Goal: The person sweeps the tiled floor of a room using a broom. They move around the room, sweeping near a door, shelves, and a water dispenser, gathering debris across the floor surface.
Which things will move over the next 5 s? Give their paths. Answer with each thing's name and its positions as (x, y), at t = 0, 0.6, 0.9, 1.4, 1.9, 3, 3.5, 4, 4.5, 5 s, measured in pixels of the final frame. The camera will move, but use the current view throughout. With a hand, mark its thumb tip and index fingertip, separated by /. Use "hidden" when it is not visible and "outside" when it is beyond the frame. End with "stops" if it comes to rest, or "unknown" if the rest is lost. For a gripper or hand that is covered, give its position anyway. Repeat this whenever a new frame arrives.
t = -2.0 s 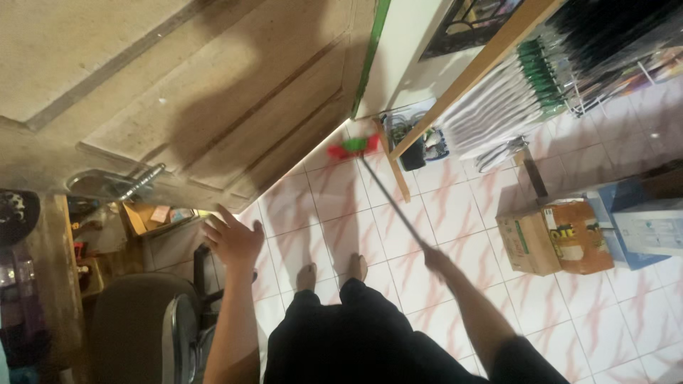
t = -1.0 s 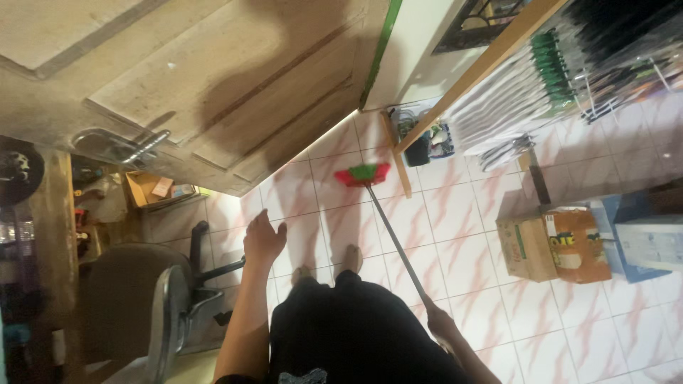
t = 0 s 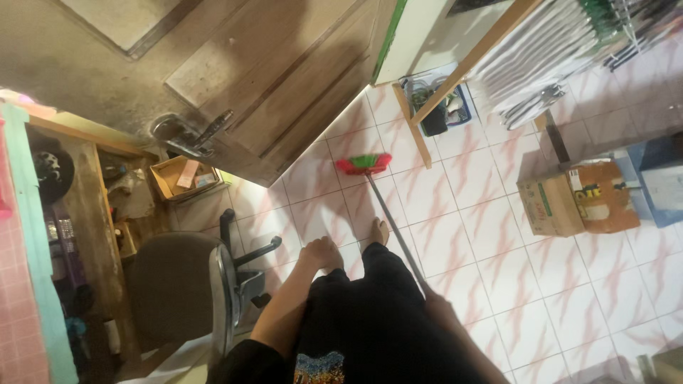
red and green broom: (388, 215) (386, 151) (391, 139) (382, 186) (398, 154) (361, 167) (364, 194) (391, 149) (421, 144) (426, 91)
left hand: (338, 256)/(325, 246) (394, 249)/(395, 225) (418, 196)/(419, 184) (414, 246)/(399, 250) (416, 210)/(407, 215) (386, 219)/(379, 224) (412, 256)/(405, 258) (438, 199)/(427, 204) (493, 170)/(476, 183) (480, 122)/(473, 130)
right hand: (423, 299)/(420, 276) (393, 182)/(388, 178) (397, 174)/(396, 165) (367, 220)/(373, 222) (390, 189)/(386, 177) (351, 198)/(357, 197) (360, 223)/(366, 225) (395, 177)/(392, 172) (419, 173)/(420, 174) (420, 132)/(421, 124)

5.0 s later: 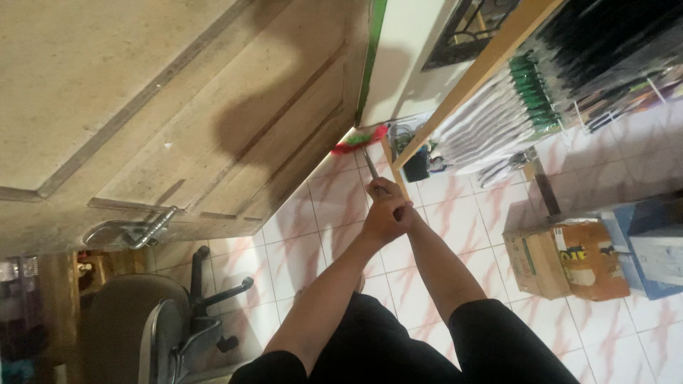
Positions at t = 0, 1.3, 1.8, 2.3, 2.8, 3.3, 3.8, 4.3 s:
red and green broom: (369, 162) (348, 318) (336, 341) (371, 374) (352, 345) (344, 349) outside outside
wooden panel door with one yellow and green side: (192, 119) (192, 119) (192, 119) (192, 119) (185, 113) (178, 121) (218, 147) (381, 161)
left hand: (410, 206)/(405, 211) outside outside outside (142, 247)/(88, 252) (155, 274)/(89, 258) (261, 346)/(204, 341) (351, 343)/(372, 344)
right hand: (371, 196)/(372, 189) (342, 338)/(352, 339) (334, 345)/(341, 354) outside (364, 335)/(369, 341) (356, 343)/(361, 351) outside outside

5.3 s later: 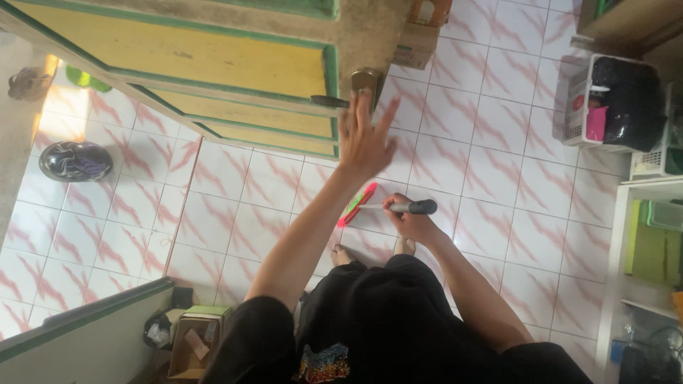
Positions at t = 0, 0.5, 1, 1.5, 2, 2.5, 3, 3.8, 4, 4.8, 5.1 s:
red and green broom: (377, 207) (381, 192) (323, 201) (246, 181) (255, 199) (209, 193) (274, 202) (116, 190) (183, 201) (27, 181) (191, 214)
wooden panel door with one yellow and green side: (235, 69) (263, 76) stops
left hand: (393, 137)/(394, 99) (373, 200)/(369, 213) (296, 215)/(296, 215) (180, 192)/(186, 206) (205, 220)/(207, 216) (158, 245)/(158, 246) (225, 227)/(232, 224) (12, 231)/(22, 230) (106, 219)/(115, 220) outside (105, 229)/(117, 230)
right hand: (386, 212)/(386, 207) (367, 211)/(366, 203) (300, 224)/(302, 222) (232, 207)/(242, 205) (245, 222)/(254, 221) (217, 219)/(229, 223) (261, 222)/(270, 220) (136, 220)/(147, 216) (179, 219)/(189, 220) (63, 215)/(68, 209) (189, 227)/(193, 225)

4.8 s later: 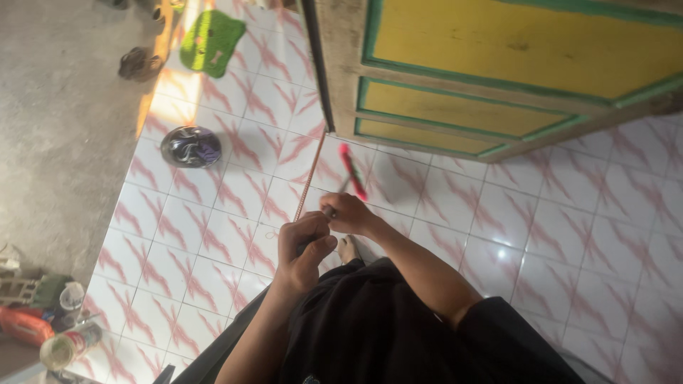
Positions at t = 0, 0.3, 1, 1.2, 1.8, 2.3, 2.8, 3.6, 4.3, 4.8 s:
red and green broom: (345, 187) (465, 230) (364, 215) (414, 236) (439, 231) (350, 243) (410, 280) (330, 245) (281, 238) (292, 255)
left hand: (329, 241)/(319, 243) (414, 243)/(423, 245) (432, 278)/(425, 279) (468, 321)/(454, 318) (453, 272)/(453, 270) (414, 309)/(392, 307) (376, 296)/(378, 290) (301, 293)/(306, 295) (322, 284)/(314, 290) (350, 285)/(339, 287)
right hand: (326, 220)/(328, 214) (418, 239)/(421, 236) (354, 238)/(362, 240) (386, 261)/(393, 261) (406, 237)/(408, 239) (352, 260)/(348, 255) (375, 283)/(374, 278) (310, 259)/(304, 255) (289, 247)/(289, 247) (308, 248)/(309, 251)

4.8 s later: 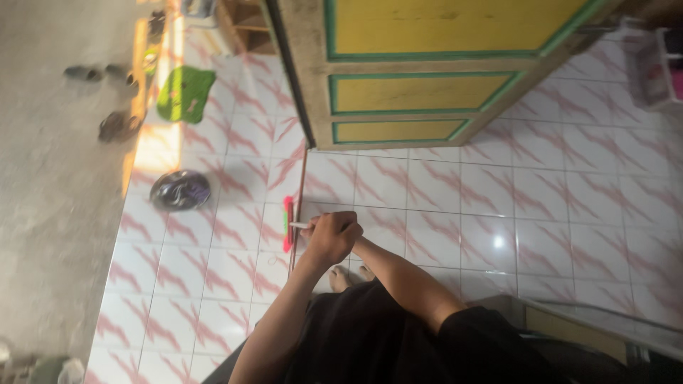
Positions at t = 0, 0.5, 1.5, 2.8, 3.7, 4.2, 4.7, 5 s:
red and green broom: (300, 225) (437, 182) (638, 148) outside outside outside outside outside
left hand: (357, 225)/(348, 231) (478, 206)/(473, 212) outside outside outside outside outside outside
right hand: (312, 225)/(314, 229) (418, 204)/(420, 203) (589, 169)/(580, 170) outside outside outside outside outside

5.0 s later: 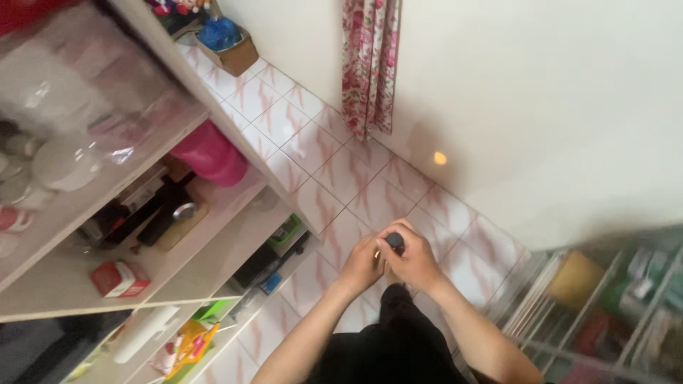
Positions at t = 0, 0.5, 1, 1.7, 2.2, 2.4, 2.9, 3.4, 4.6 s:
red and green broom: (392, 243) (376, 145) (308, 74) (271, 61) (284, 66) (267, 60) (261, 91) (319, 96) (344, 129)
left hand: (385, 251)/(387, 239) (395, 164)/(391, 159) (338, 97)/(334, 93) (301, 39)/(299, 45) (311, 22)/(307, 30) (301, 24)/(301, 36) (289, 73)/(293, 81) (344, 57)/(350, 66) (392, 92)/(398, 102)
right hand: (379, 242)/(382, 239) (393, 145)/(391, 143) (333, 78)/(329, 72) (293, 79)/(286, 83) (307, 91)/(307, 92) (293, 82)/(289, 81) (291, 112)/(279, 113) (348, 113)/(337, 116) (369, 144)/(361, 149)

